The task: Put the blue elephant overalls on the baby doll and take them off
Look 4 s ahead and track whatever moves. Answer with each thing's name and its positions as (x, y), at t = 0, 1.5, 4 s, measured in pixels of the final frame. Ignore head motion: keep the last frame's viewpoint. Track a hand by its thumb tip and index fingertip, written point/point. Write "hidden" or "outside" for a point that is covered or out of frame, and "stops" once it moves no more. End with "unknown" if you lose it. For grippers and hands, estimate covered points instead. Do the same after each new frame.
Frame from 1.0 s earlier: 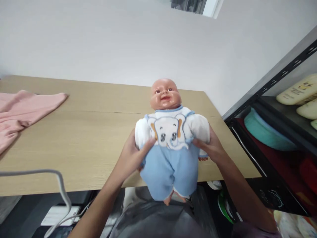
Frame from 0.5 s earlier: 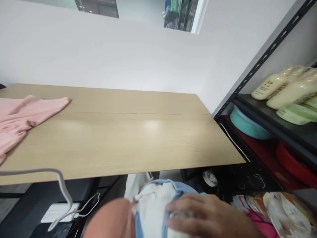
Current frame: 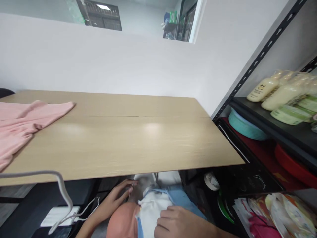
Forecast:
baby doll in white outfit: (154, 213) hidden (150, 219)
blue elephant overalls: (184, 202) (180, 211) (242, 203)
right hand: outside/(163, 237) (151, 195)/(152, 189) (266, 202)/(274, 201)

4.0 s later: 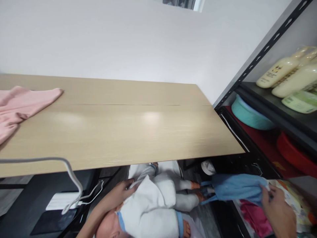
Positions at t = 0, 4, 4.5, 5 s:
baby doll in white outfit: (149, 204) (152, 126) (152, 120) (151, 117)
left hand: (140, 184)/(140, 186) (147, 91)/(156, 99) (148, 91)/(154, 95) (147, 89)/(154, 93)
right hand: (261, 188)/(267, 187) (163, 111)/(163, 112) (167, 113)/(171, 106) (167, 116)/(170, 108)

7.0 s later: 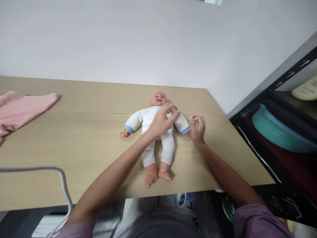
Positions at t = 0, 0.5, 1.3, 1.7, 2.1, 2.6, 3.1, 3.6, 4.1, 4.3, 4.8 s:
blue elephant overalls: (182, 200) (182, 200) (174, 207) (182, 208) (189, 214) (210, 230) (156, 123) (153, 120) (156, 121) (155, 121) (176, 117)
left hand: (180, 111)/(174, 116) (173, 212)/(175, 209) (157, 210)/(153, 207) (171, 221)/(170, 221) (194, 236)/(199, 219) (199, 185)/(202, 172) (157, 64)/(155, 88) (134, 59)/(139, 73) (133, 71)/(129, 79) (139, 68)/(137, 79) (158, 115)/(163, 105)

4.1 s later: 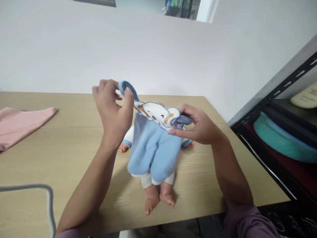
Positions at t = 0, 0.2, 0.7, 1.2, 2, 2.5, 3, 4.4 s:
blue elephant overalls: (156, 140) (155, 141) (176, 135) (163, 149) (168, 148) (168, 140) (160, 129) (163, 212)
left hand: (131, 90)/(127, 98) (137, 88)/(135, 98) (158, 134)/(163, 121) (162, 115)/(162, 114) (162, 140)/(159, 143) (158, 122)/(150, 129) (142, 120)/(143, 125) (148, 203)/(144, 197)
right hand: (170, 134)/(175, 122) (172, 130)/(177, 120) (184, 103)/(193, 100) (174, 153)/(165, 134) (179, 153)/(165, 137) (187, 169)/(162, 139) (170, 135)/(156, 123) (156, 201)/(156, 191)

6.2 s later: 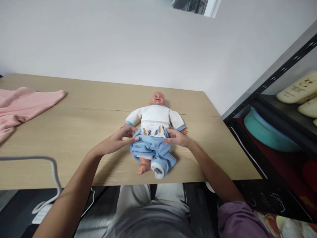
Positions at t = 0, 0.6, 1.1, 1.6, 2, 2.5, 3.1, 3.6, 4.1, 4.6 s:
blue elephant overalls: (153, 148) (156, 151) (157, 150) (158, 144) (158, 140) (158, 141) (157, 140) (159, 153) (160, 163) (161, 163)
left hand: (140, 137)/(139, 138) (164, 142)/(167, 140) (156, 144)/(161, 144) (154, 142)/(163, 141) (146, 139)/(165, 137) (151, 147)/(156, 142) (154, 141)/(163, 137) (161, 155)/(168, 149) (159, 162)/(157, 155) (159, 163)/(162, 152)
right hand: (162, 142)/(159, 139) (171, 162)/(170, 158) (172, 165)/(164, 155) (169, 143)/(162, 135) (172, 136)/(163, 135) (168, 140)/(162, 133) (161, 142)/(161, 128) (159, 163)/(165, 152) (166, 175)/(170, 175) (173, 171)/(176, 161)

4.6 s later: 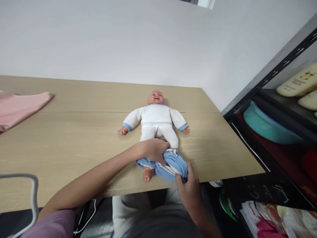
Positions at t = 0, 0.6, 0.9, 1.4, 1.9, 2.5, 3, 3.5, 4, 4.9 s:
blue elephant overalls: (166, 165) (164, 160) (163, 156) (162, 155) (163, 147) (163, 142) (161, 139) (159, 137) (158, 138) (157, 139)
left hand: (164, 166)/(166, 154) (166, 160)/(172, 152) (167, 158)/(168, 154) (162, 155)/(160, 143) (146, 148)/(147, 144) (150, 135)/(150, 132) (147, 124)/(146, 125) (144, 119)/(143, 121) stops
right hand: (179, 172)/(181, 162) (174, 169)/(180, 155) (176, 162)/(180, 152) (177, 162)/(176, 152) (174, 130)/(174, 132) (174, 128)/(174, 128) (174, 125)/(175, 125) (171, 119)/(171, 121) (173, 121)/(170, 120) (168, 121)/(169, 122)

